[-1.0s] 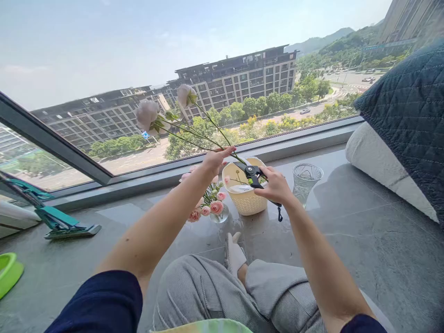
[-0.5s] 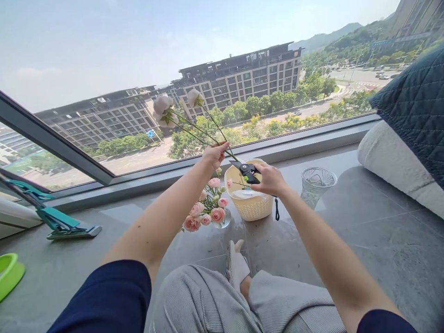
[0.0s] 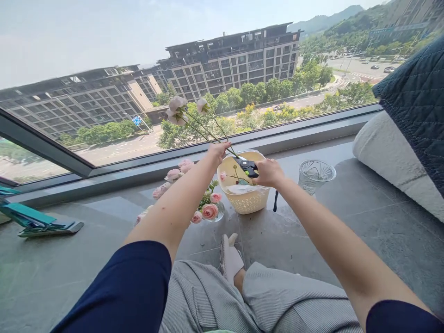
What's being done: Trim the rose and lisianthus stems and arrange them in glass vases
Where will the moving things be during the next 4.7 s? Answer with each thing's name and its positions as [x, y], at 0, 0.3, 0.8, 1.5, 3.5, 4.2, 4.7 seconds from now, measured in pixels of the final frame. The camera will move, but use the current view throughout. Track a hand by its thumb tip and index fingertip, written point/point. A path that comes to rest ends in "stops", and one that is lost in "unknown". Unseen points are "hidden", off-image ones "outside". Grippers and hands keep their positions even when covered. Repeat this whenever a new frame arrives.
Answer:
long-stemmed pale pink flower sprig: [198, 127] [187, 119] [192, 141] [248, 203] [259, 179] [246, 193] [252, 191]
black and green pruning shears: [250, 168] [254, 171] [264, 239] [256, 250] stops
left hand: [233, 141]/[228, 142] [226, 137]/[220, 139] [232, 177]/[227, 174] [251, 269]/[251, 258] unknown
right hand: [251, 180]/[256, 172] [259, 181]/[260, 170] [270, 254]/[261, 234] [250, 262]/[237, 235] [236, 215]/[239, 203] [222, 215]/[230, 193] [225, 222]/[234, 194]

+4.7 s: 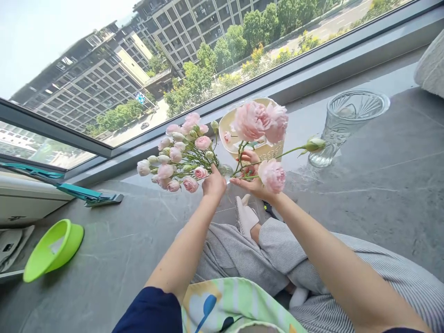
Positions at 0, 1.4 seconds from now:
left hand: [221, 178]/[212, 165] [215, 172]/[210, 169]

